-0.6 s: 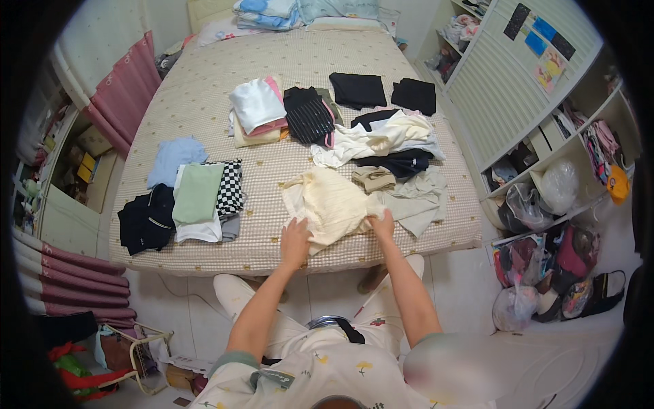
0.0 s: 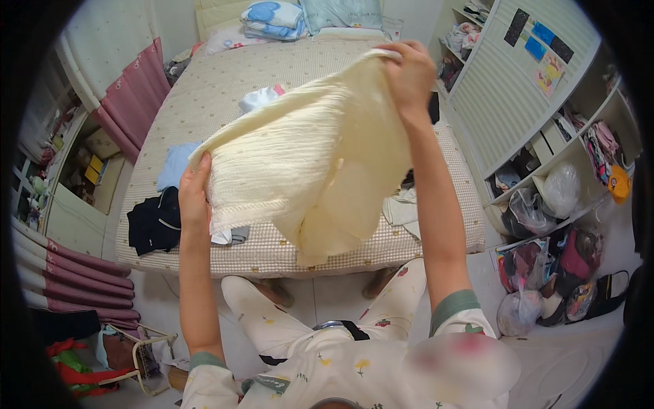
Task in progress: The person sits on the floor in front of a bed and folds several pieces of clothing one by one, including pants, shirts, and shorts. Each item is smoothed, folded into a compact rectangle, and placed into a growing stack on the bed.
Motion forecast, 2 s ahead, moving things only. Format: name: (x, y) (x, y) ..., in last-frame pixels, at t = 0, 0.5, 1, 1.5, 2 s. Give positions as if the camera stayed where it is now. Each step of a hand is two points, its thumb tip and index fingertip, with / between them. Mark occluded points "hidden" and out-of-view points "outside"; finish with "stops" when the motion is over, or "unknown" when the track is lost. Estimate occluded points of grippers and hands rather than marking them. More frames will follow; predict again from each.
cream button-up shirt: (312, 158) (278, 214) (273, 212) (336, 203) (320, 242)
left hand: (207, 156)/(218, 147) (233, 229)/(227, 218) (305, 193)/(311, 189) (251, 180)/(246, 184) (268, 205)/(260, 196)
right hand: (387, 58)/(384, 49) (356, 217)/(360, 211) (335, 246)/(337, 240) (406, 179)/(414, 171) (355, 189)/(358, 175)

